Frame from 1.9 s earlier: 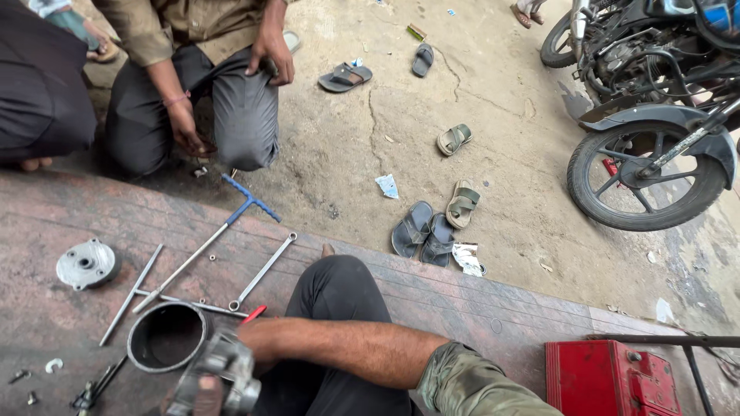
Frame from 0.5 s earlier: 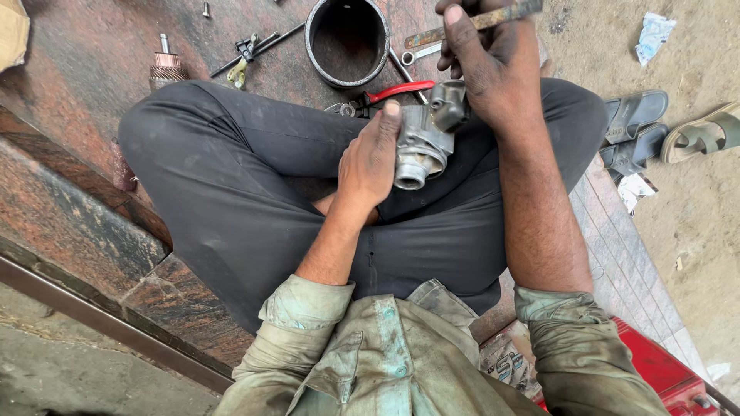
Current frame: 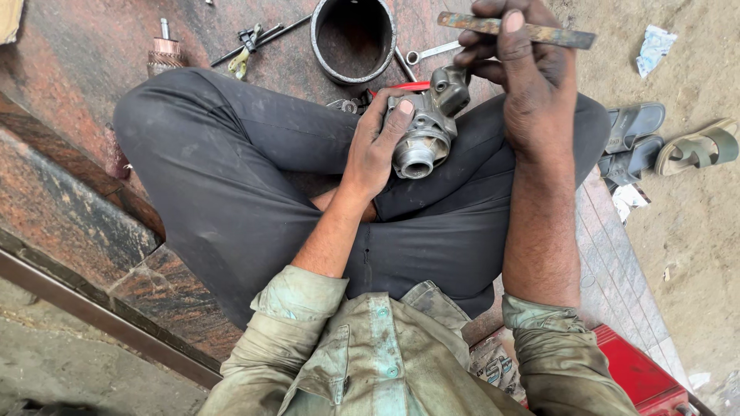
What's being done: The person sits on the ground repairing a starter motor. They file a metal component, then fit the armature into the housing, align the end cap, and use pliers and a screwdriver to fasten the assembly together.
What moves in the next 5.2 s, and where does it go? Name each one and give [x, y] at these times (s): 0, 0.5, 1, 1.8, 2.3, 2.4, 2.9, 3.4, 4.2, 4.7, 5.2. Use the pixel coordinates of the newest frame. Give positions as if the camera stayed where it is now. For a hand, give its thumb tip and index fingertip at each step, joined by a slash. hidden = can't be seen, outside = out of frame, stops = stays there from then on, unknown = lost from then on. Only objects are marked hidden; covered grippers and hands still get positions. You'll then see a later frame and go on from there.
aluminium starter motor housing: [425, 125] [417, 147] [410, 148] [416, 150] [418, 149] [418, 148] [416, 146] [419, 151] [418, 148] stops
rusty flat hacksaw blade: [516, 30] [553, 38] [503, 126] [449, 221] [435, 221] [445, 227] [447, 216] [445, 220] [446, 222] [422, 214] [423, 203]
left hand: [406, 103]/[420, 98] [385, 117]/[420, 107] [386, 103]/[405, 108] [382, 119]/[398, 125] [384, 118]/[398, 125] [385, 114]/[397, 120] [386, 114]/[400, 111] [388, 117]/[403, 122] [386, 112]/[398, 119] [385, 110]/[400, 113] [387, 108]/[401, 110]
right hand: [515, 25]/[491, 11] [526, 42]/[520, 23] [490, 135]/[485, 121] [444, 188]/[436, 180] [434, 210]/[422, 187] [433, 201]/[425, 188] [450, 190]/[442, 200] [439, 180]/[437, 210] [446, 182]/[441, 213] [427, 174]/[424, 181] [431, 163]/[429, 170]

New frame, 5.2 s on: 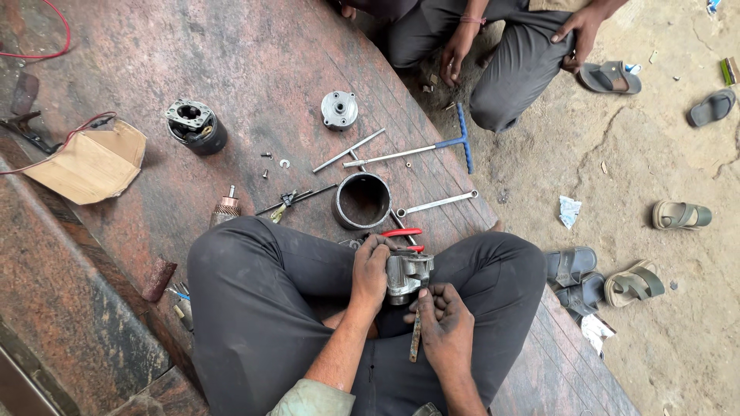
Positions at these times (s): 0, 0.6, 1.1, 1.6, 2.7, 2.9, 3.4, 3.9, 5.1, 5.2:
aluminium starter motor housing: [407, 276] [407, 273] [406, 273] [408, 273] [437, 281] [429, 275] [395, 188] [374, 195] [381, 196] [384, 196]
rusty flat hacksaw blade: [417, 326] [426, 335] [422, 335] [428, 335] [443, 329] [445, 329] hidden hidden [433, 189] [439, 190]
left hand: [383, 249]/[394, 251] [385, 247]/[395, 249] [384, 247]/[393, 250] [378, 240]/[396, 248] [434, 315]/[410, 250] [436, 319]/[409, 240] [389, 223]/[370, 164] [362, 217]/[366, 172] [359, 180]/[356, 163] [363, 185]/[357, 164]
right hand: [421, 291]/[420, 297] [422, 293]/[429, 302] [420, 290]/[428, 298] [420, 290]/[429, 296] [457, 298]/[458, 280] [449, 290]/[447, 276] [425, 203]/[421, 183] [408, 206]/[410, 188] [412, 177]/[413, 168] [413, 176]/[411, 170]

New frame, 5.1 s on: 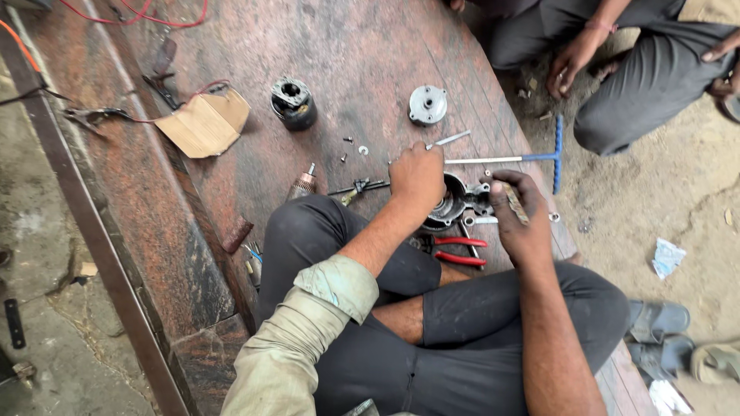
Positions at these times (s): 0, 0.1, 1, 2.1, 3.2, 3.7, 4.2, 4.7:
rusty flat hacksaw blade: [513, 202] [519, 205] [528, 209] [519, 202] [513, 201] [513, 200] [509, 200] [504, 198]
left hand: [433, 178]/[433, 160] [436, 184]/[434, 161] [429, 189]/[432, 161] [431, 193]/[431, 163] [434, 192]/[428, 160] [425, 188]/[425, 155] [435, 201]/[427, 160] [428, 184]/[424, 155]
right hand: [493, 185]/[495, 176] [494, 185]/[493, 178] [507, 187]/[502, 173] [499, 185]/[490, 176] [492, 186]/[485, 177] [491, 187]/[486, 177] [487, 189]/[484, 178] [480, 193]/[484, 178]

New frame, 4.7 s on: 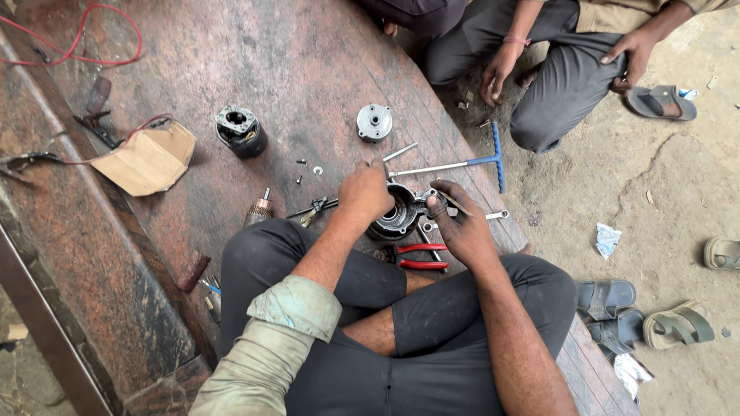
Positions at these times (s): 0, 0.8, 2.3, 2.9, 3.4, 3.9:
rusty flat hacksaw blade: [452, 202] [464, 204] [409, 405] stops
copper-wound armature: [260, 211] [260, 211] [262, 211] [208, 222] [228, 166] [334, 189]
yellowish fork lever with black plunger: [313, 211] [313, 211] [315, 208] [419, 175] [456, 157] [449, 175]
left hand: [384, 198]/[377, 170] [393, 197]/[385, 166] [284, 220]/[260, 203] [212, 215]/[214, 199] [264, 163]/[203, 139] [346, 195]/[332, 175]
right hand: [430, 200]/[433, 186] [430, 205]/[436, 185] [315, 204]/[296, 196] [432, 174]/[421, 169] [479, 160]/[464, 154] [470, 160]/[454, 171]

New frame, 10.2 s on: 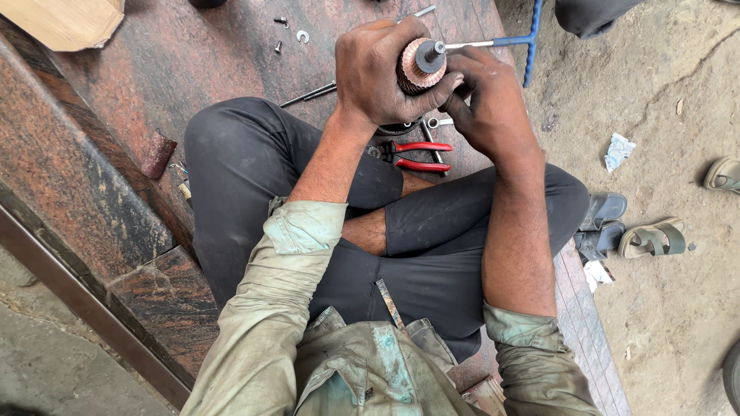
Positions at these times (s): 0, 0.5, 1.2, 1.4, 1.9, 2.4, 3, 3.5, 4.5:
aluminium starter motor housing: [405, 125] [405, 125] [405, 125] [405, 125] [405, 125] [423, 106] [422, 102] [431, 97] [438, 97]
copper-wound armature: [421, 67] [425, 71] [417, 72] [418, 77] [413, 84] [405, 90] [406, 87] [407, 84] [412, 80]
left hand: [465, 80]/[426, 50] [468, 84]/[430, 54] [456, 88]/[420, 55] [460, 96]/[424, 59] [433, 110]/[426, 69] [403, 141]/[416, 47] [410, 134]/[402, 53] [411, 131]/[408, 54] [420, 119]/[408, 54]
right hand: [440, 95]/[439, 66] [451, 95]/[441, 62] [435, 117]/[438, 95] [440, 107]/[437, 86] [437, 101]/[440, 82] [442, 109]/[438, 86] [446, 105]/[444, 92] [448, 95]/[440, 89] [448, 93]/[440, 87]

